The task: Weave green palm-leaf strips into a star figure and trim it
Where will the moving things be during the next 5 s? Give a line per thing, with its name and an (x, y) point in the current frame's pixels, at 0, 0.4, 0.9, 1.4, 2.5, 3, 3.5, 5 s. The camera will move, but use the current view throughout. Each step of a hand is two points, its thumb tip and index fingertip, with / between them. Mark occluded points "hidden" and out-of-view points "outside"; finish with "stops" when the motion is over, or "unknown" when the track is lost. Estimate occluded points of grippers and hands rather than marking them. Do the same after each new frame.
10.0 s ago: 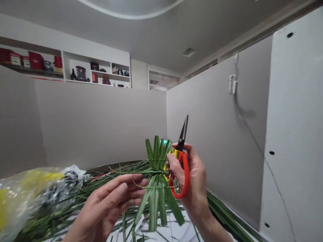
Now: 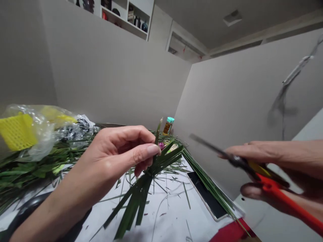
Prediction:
red and yellow handled scissors: (250, 169) (195, 143) (203, 146) (217, 153) hidden hidden outside hidden
woven green palm-leaf star: (150, 173) (160, 167) (176, 172) (192, 177) hidden hidden hidden hidden
thin green palm-leaf offcut: (157, 134) (149, 128) (158, 132) (173, 182) hidden hidden hidden hidden
left hand: (164, 145)/(161, 160) (156, 134)/(155, 145) (162, 134)/(159, 140) (161, 143)/(158, 138) unknown
right hand: (224, 182)/(221, 156) (188, 160)/(183, 141) (184, 153)/(191, 143) (197, 162)/(206, 151) unknown

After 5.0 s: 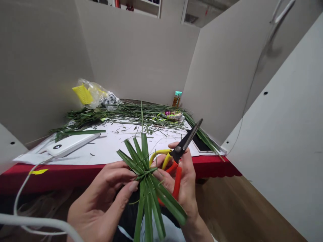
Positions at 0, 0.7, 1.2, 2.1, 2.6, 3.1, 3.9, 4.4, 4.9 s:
red and yellow handled scissors: (176, 157) (173, 161) (163, 150) (173, 118) (174, 103) (162, 94) (155, 79) (164, 75) (170, 73)
woven green palm-leaf star: (145, 174) (148, 170) (140, 161) (161, 123) (162, 108) (146, 97) (143, 89) (149, 86) (153, 82)
left hand: (139, 178)/(135, 178) (140, 171)/(143, 171) (129, 167)/(135, 167) (157, 126)/(157, 129) (147, 102)/(147, 105) unknown
right hand: (152, 168)/(169, 148) (153, 171)/(169, 150) (146, 159)/(158, 144) (164, 118)/(169, 117) (165, 101)/(174, 101) (152, 94)/(160, 91) (146, 86)/(154, 80) (155, 76)/(163, 76) (163, 72)/(169, 75)

